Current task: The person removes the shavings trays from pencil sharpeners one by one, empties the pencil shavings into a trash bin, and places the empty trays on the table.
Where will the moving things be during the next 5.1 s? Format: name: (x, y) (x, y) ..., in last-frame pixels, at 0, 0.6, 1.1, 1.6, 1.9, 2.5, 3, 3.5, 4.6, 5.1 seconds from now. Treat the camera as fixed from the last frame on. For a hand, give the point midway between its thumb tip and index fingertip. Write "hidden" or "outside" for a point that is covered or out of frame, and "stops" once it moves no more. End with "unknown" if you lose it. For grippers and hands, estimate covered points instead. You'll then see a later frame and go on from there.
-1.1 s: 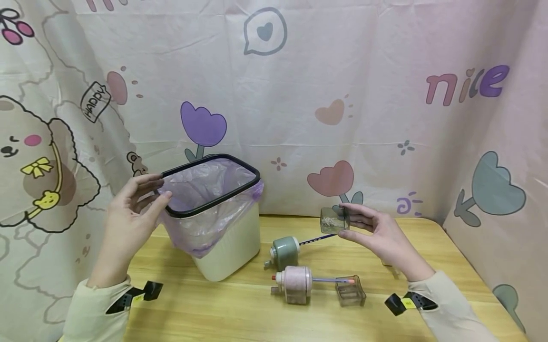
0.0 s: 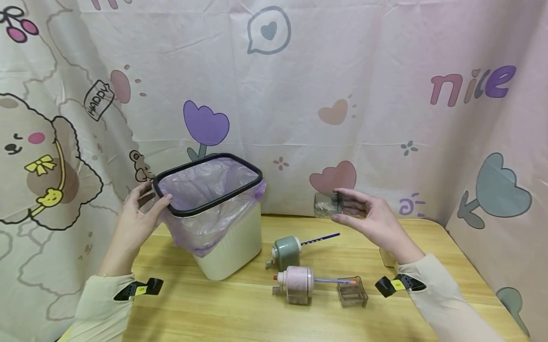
clear gray-green shavings tray: (327, 205) (322, 198) (315, 188) (303, 177) (294, 170) (278, 161) (264, 159) (253, 158) (240, 165) (238, 168)
right hand: (329, 204) (324, 197) (317, 187) (305, 176) (294, 168) (275, 159) (261, 156) (249, 156) (232, 163) (229, 166)

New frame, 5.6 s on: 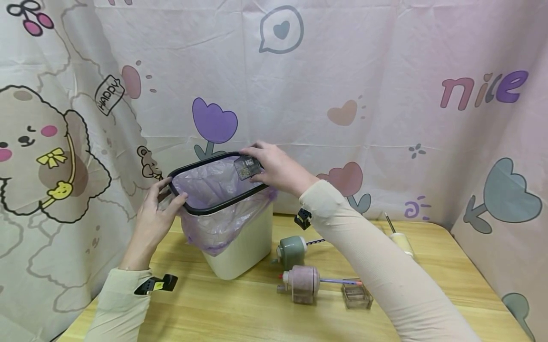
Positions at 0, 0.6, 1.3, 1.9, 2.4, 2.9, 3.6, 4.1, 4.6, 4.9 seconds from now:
clear gray-green shavings tray: (247, 167) (245, 168) (244, 167) (241, 167) (239, 167) (244, 165) (262, 168) (280, 169) (297, 177) (305, 185)
right hand: (237, 166) (236, 168) (236, 164) (235, 166) (234, 168) (235, 166) (253, 166) (273, 168) (290, 177) (300, 185)

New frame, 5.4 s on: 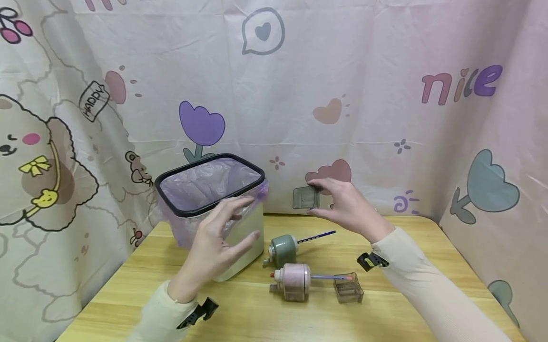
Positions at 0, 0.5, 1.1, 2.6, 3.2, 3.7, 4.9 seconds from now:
clear gray-green shavings tray: (306, 198) (317, 210) (323, 223) (325, 246) (325, 250) (326, 252) (321, 253)
left hand: (249, 219) (268, 225) (276, 229) (284, 247) (285, 251) stops
right hand: (304, 198) (316, 212) (323, 224) (323, 249) (324, 253) (324, 256) (320, 259)

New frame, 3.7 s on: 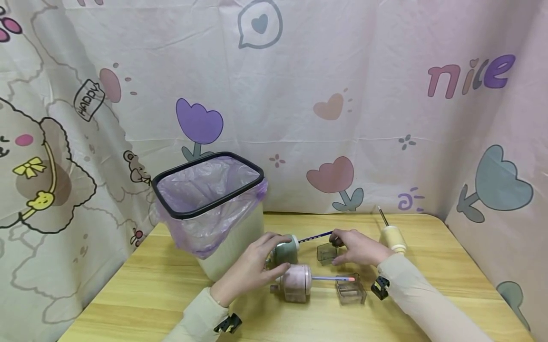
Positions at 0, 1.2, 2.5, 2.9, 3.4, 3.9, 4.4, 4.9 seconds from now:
left hand: (286, 255) (284, 256) (287, 259) (290, 263) stops
right hand: (326, 256) (322, 259) (341, 236) (364, 233) (384, 238) (392, 237) (393, 240) (397, 243)

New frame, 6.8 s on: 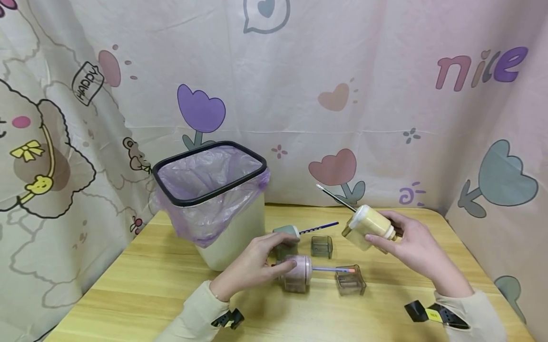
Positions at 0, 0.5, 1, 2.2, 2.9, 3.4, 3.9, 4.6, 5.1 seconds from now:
yellow pencil sharpener with pencil: (370, 226) (353, 236) (338, 247) (325, 267) stops
left hand: (293, 255) (296, 257) (300, 260) (306, 275) stops
right hand: (367, 229) (347, 238) (331, 250) (315, 270) stops

